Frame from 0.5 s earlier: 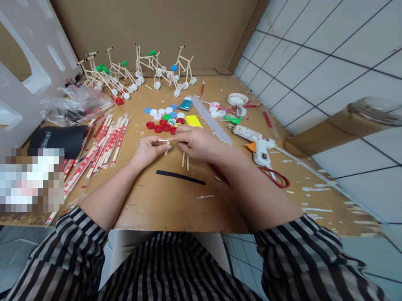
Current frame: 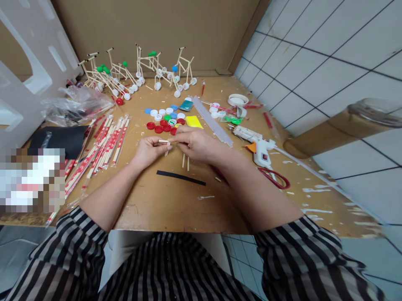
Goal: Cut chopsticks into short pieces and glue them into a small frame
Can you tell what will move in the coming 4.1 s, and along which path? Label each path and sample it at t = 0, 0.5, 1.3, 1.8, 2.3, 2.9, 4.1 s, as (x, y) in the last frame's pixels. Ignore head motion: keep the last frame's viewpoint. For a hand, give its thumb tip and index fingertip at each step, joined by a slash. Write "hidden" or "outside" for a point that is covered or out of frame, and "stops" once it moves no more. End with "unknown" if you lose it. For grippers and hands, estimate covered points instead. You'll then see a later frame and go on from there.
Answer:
short chopstick piece: (165, 141) (165, 141) (164, 142) (164, 143) (179, 141) (174, 151) hidden
right hand: (178, 142)/(170, 148) (178, 141)/(171, 149) (176, 142)/(168, 147) (174, 145)/(168, 150) (186, 141)/(177, 142) (178, 149)/(180, 152) (165, 164)/(164, 143)

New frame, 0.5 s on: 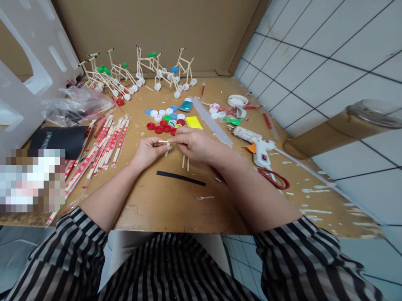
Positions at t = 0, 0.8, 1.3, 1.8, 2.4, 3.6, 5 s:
short chopstick piece: (165, 141) (164, 142) (164, 143) (179, 141) (174, 151) hidden (179, 149)
right hand: (178, 142)/(171, 149) (176, 143)/(168, 148) (174, 145)/(168, 151) (186, 142)/(177, 142) (178, 149)/(180, 153) (165, 164)/(164, 144) (279, 130)/(269, 129)

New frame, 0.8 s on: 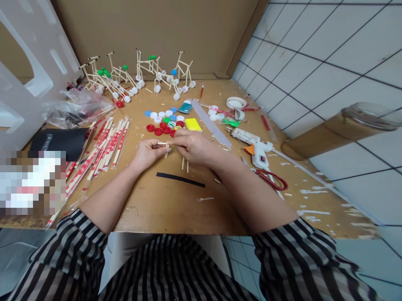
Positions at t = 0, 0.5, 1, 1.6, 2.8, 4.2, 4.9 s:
short chopstick piece: (164, 144) (163, 145) (178, 143) (173, 153) hidden (178, 150) (178, 150)
right hand: (176, 144)/(167, 149) (173, 147)/(168, 152) (185, 143)/(177, 144) (178, 151)/(179, 154) (165, 166)/(164, 145) (276, 132)/(267, 131) (262, 151)/(261, 154)

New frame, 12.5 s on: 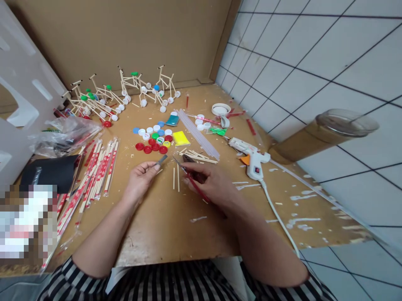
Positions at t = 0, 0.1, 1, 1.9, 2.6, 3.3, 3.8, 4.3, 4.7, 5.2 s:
red-handled scissors: (190, 177) (189, 177) (179, 181) (178, 180) (179, 180) (181, 177) (178, 180) stops
left hand: (166, 164)/(160, 165) (165, 164)/(160, 165) (166, 164)/(164, 167) (167, 165)/(164, 167) (168, 171)/(164, 173) (163, 167)/(160, 169) (166, 169)/(164, 169) stops
right hand: (184, 179)/(174, 167) (185, 179)/(173, 169) (173, 183)/(163, 171) (174, 181)/(164, 176) (176, 181)/(167, 178) (179, 179)/(168, 169) (176, 182)/(164, 172) (175, 182)/(164, 175) (175, 183)/(164, 177) (176, 184)/(165, 181)

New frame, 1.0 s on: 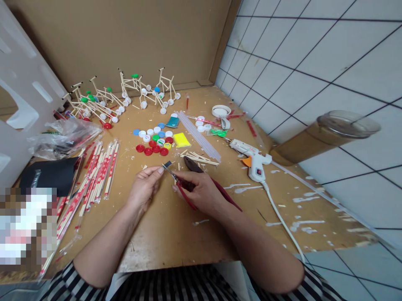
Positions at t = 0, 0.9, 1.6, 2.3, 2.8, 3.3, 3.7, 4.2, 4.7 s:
right hand: (174, 185)/(164, 174) (175, 183)/(165, 178) (177, 183)/(168, 180) (180, 181)/(169, 171) (178, 184)/(165, 174) (177, 184)/(165, 177) (176, 186)/(165, 180) (177, 187)/(166, 184) (177, 187)/(167, 185)

